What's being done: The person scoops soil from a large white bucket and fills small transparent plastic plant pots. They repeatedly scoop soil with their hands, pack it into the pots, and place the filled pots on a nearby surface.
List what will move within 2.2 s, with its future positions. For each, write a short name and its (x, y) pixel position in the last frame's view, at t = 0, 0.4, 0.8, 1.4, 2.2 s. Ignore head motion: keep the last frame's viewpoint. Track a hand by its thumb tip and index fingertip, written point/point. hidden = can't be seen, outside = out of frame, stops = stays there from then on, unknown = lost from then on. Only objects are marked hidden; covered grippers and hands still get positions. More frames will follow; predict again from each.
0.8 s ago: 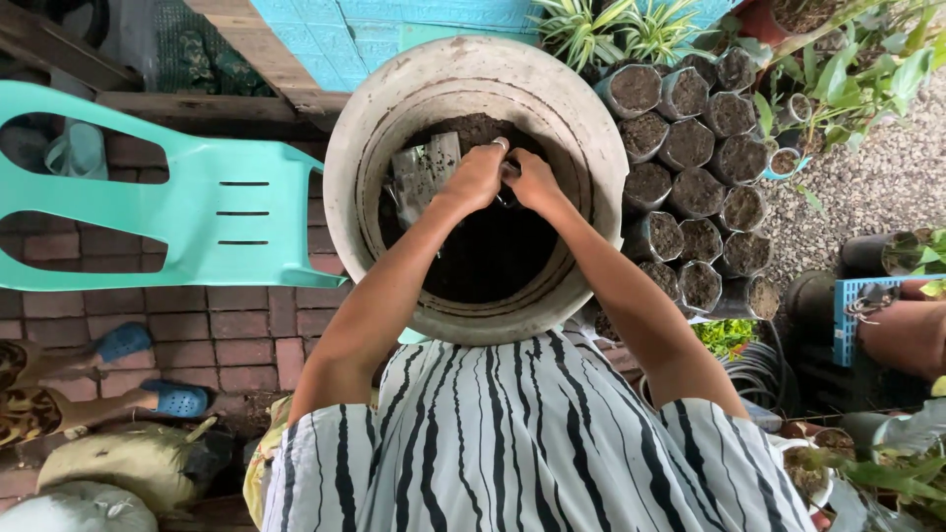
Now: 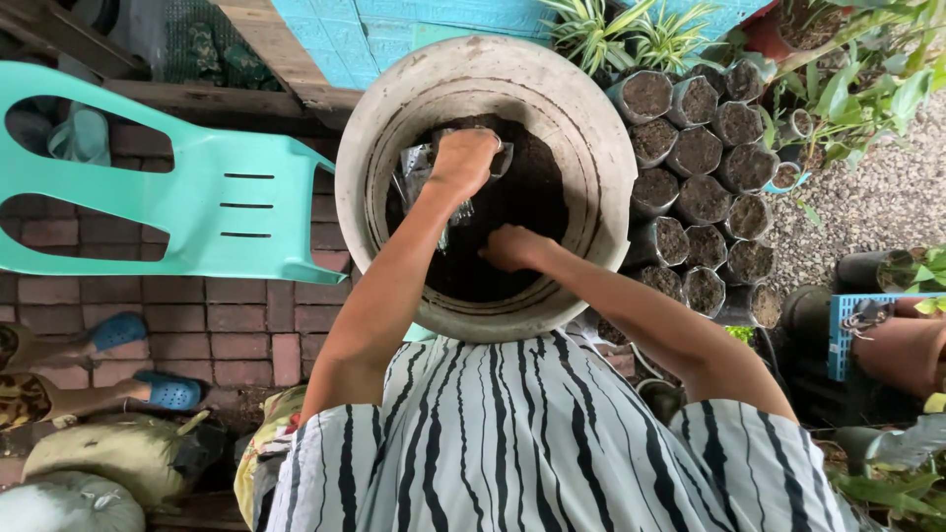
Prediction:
left hand: (480, 156)/(486, 156) (483, 149)/(505, 135) (487, 160)/(511, 141) (488, 153)/(511, 137) (507, 174)/(515, 143)
right hand: (484, 266)/(498, 258) (467, 243)/(481, 211) (456, 290)/(484, 260) (506, 254)/(494, 232) (519, 159)/(515, 146)

